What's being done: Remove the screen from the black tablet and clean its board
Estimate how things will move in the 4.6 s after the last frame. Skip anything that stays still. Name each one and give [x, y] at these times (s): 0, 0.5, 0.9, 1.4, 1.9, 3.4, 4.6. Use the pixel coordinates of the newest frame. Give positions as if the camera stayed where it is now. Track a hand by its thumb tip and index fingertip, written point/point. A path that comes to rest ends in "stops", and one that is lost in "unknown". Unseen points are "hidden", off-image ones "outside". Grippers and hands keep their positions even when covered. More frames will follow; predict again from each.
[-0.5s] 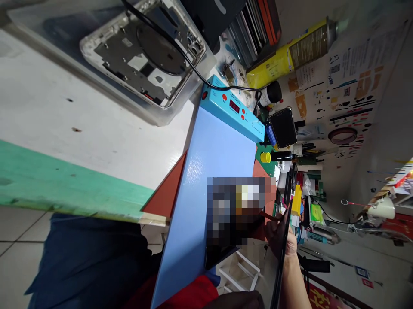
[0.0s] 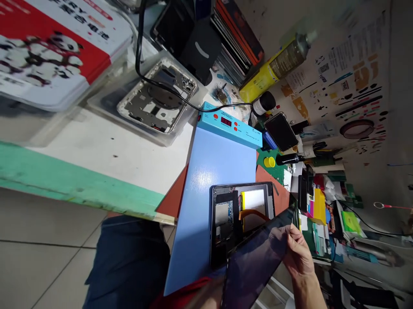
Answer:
black tablet screen: [258, 260] [247, 246] [260, 249] [260, 245] [261, 244] [266, 250] [260, 246]
right hand: [287, 236]/[283, 232] [285, 237]/[277, 227] [283, 236]/[273, 222] [282, 235]/[273, 221] [284, 233]/[273, 219] [314, 243]/[295, 230] [279, 231]/[267, 215]

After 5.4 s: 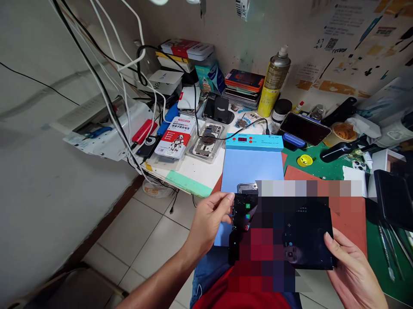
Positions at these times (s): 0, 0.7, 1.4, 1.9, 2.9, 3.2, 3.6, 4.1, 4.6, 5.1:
left hand: [235, 193]/[237, 201] [217, 193]/[216, 193] [222, 217]/[224, 216] [223, 214]/[224, 219] [308, 156]/[309, 161] [310, 150]/[324, 148] [228, 193]/[230, 195] [235, 207]/[234, 204] [235, 205]/[234, 204] [234, 202]/[233, 208]
right hand: [324, 233]/[315, 218] [326, 235]/[317, 218] [325, 237]/[319, 219] [327, 240]/[324, 223] [333, 233]/[319, 219] [335, 234]/[321, 220] [327, 231]/[320, 215] stops

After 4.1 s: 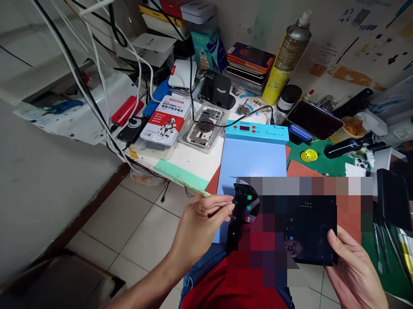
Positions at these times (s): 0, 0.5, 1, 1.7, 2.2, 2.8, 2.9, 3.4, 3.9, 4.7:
left hand: [235, 205]/[233, 200] [236, 202]/[233, 200] [234, 199]/[232, 205] [232, 198]/[232, 204] [235, 213]/[234, 219] [237, 212]/[234, 218] [236, 211]/[234, 219] [236, 214]/[235, 218] [230, 204]/[227, 221] [247, 198]/[231, 206]
right hand: [327, 230]/[321, 214] [326, 230]/[321, 214] [327, 230]/[320, 215] [326, 229]/[320, 214] [325, 228]/[320, 214] [327, 228]/[320, 213] [326, 227]/[321, 213] [328, 229]/[330, 220] [328, 227]/[323, 215] [328, 228]/[317, 213]

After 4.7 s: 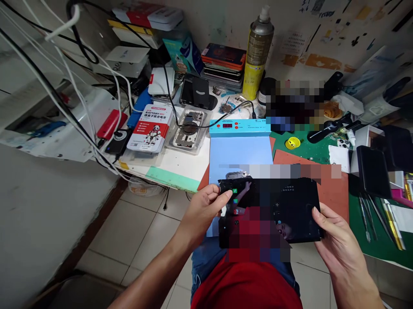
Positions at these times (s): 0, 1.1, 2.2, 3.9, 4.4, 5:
left hand: [233, 191]/[220, 201] [237, 201]/[218, 202] [241, 212]/[231, 193] [224, 196]/[223, 187] [220, 198]/[220, 190] [226, 205]/[227, 198]
right hand: [312, 207]/[304, 196] [323, 204]/[315, 201] [322, 203]/[312, 197] [324, 201]/[311, 195] [321, 196]/[309, 193] [324, 196]/[313, 195]

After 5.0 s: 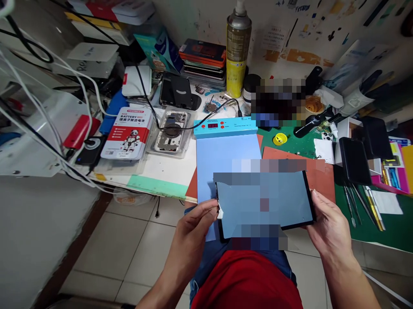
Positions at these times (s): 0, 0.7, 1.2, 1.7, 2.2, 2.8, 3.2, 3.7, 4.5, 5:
black tablet screen: [265, 206] [261, 203] [267, 205] [267, 207] [267, 207] [263, 206] [262, 202] [260, 202] [254, 205] [300, 215]
opened tablet body with board: hidden hidden hidden hidden hidden hidden [262, 200] [260, 202] [254, 205] [300, 215]
left hand: [216, 209]/[218, 201] [215, 207]/[212, 202] [222, 210]/[221, 202] [226, 212]/[220, 207] [218, 208]/[222, 206] [221, 213]/[223, 204] [221, 208]/[216, 196] [218, 205]/[212, 193] unknown
right hand: [312, 190]/[302, 190] [327, 188]/[305, 187] [326, 187]/[304, 189] [323, 191]/[306, 190] [320, 190]/[305, 190] [303, 192]/[300, 189] [298, 187]/[297, 188] [297, 191]/[297, 192] [303, 188]/[298, 178] [347, 221]/[343, 210]

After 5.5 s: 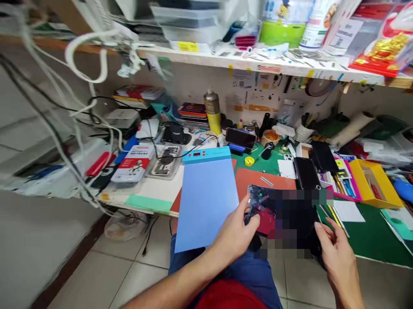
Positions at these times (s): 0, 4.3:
blue heating mat: [206, 197] [122, 207]
right hand: [318, 222]/[325, 220] [93, 211]/[99, 206]

